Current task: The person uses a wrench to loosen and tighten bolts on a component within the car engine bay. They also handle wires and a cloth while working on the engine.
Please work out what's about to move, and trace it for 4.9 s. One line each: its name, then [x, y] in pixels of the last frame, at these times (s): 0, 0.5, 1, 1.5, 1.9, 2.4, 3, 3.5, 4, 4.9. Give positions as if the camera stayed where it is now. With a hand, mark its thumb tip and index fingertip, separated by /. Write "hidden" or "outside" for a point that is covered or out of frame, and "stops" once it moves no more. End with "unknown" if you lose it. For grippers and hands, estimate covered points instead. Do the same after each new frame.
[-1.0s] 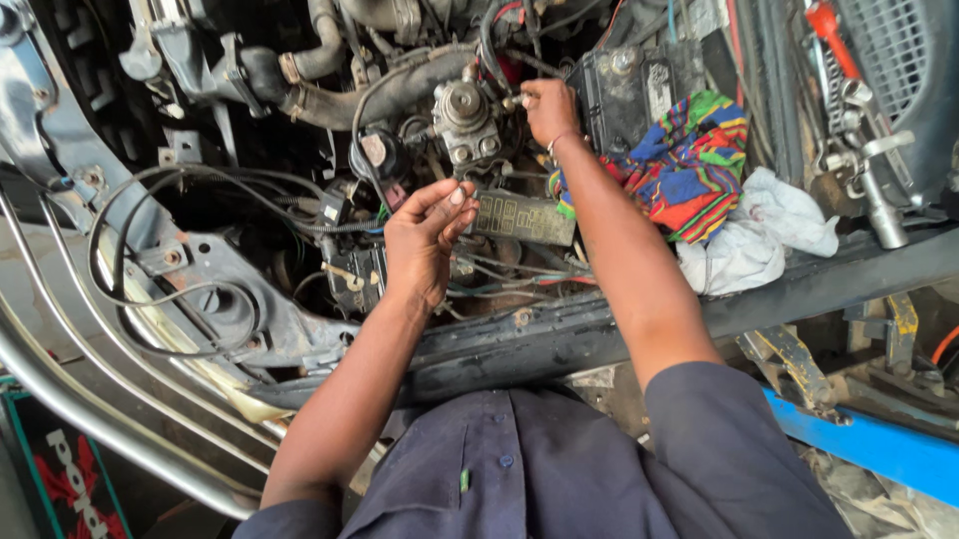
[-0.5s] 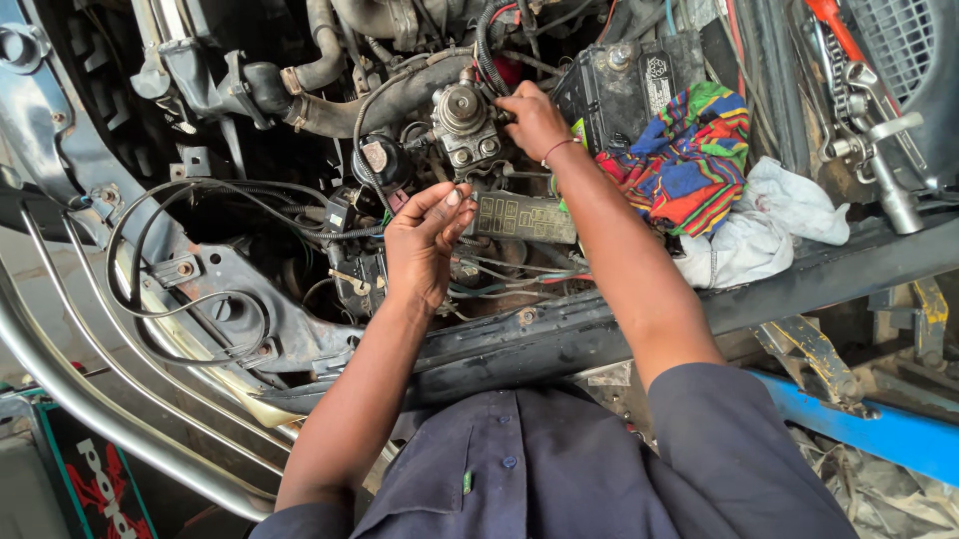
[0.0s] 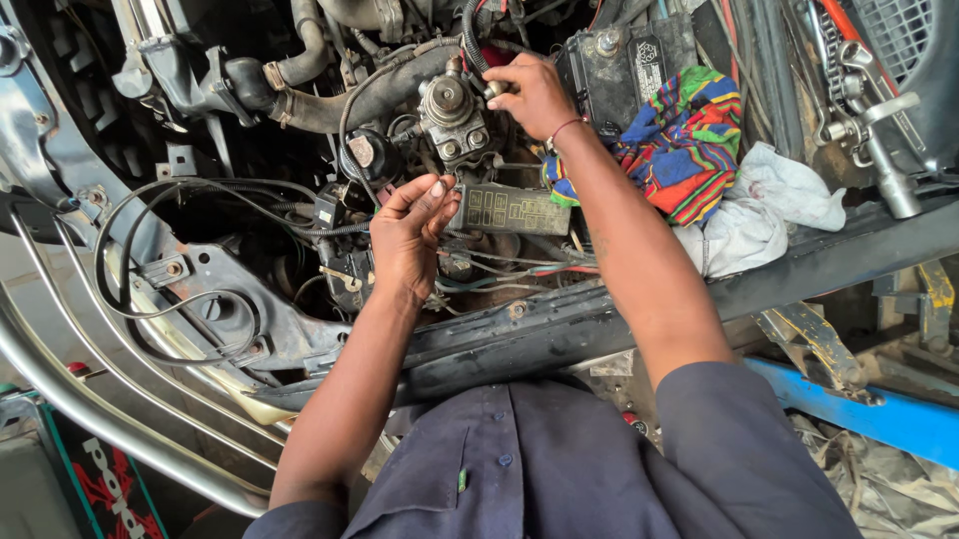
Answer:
left hand: [436, 189]/[433, 180] [440, 186]/[438, 177] [495, 117]/[487, 100] [501, 101]/[494, 84] [497, 104]/[496, 84] [499, 66]/[493, 57] [485, 96]/[488, 67] [479, 105]/[485, 85] [486, 92]/[488, 83] [483, 72]/[488, 52]
right hand: [494, 104]/[490, 77] [492, 109]/[488, 87] [508, 101]/[501, 81] [510, 104]/[500, 80] [514, 100]/[502, 81] [507, 96]/[496, 86] [501, 99]/[492, 90] [500, 106]/[493, 95] [497, 107]/[497, 100] [496, 84]/[511, 100]

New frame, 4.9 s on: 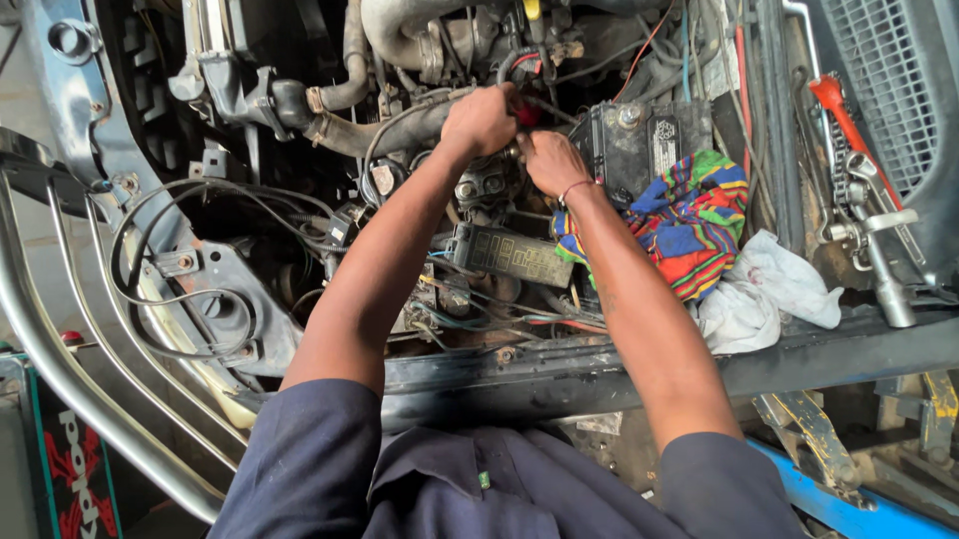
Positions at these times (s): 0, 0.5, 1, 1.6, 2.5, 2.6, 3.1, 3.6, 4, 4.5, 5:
left hand: [508, 123]/[514, 106] [515, 137]/[519, 117] [514, 159]/[514, 121] [516, 175]/[512, 141] [507, 167]/[504, 122] [509, 162]/[508, 117] [504, 169]/[503, 114] [507, 167]/[505, 118] [507, 136]/[503, 114] [500, 123]/[498, 112] [498, 122]/[498, 109]
right hand: [518, 135]/[530, 151] [518, 140]/[522, 158] [523, 141]/[524, 151] [515, 159]/[521, 161] [528, 155]/[529, 160] [528, 148]/[532, 161] [533, 150]/[534, 162] [532, 139]/[535, 164] [518, 148]/[531, 164] [520, 141]/[529, 168] [524, 140]/[532, 168]

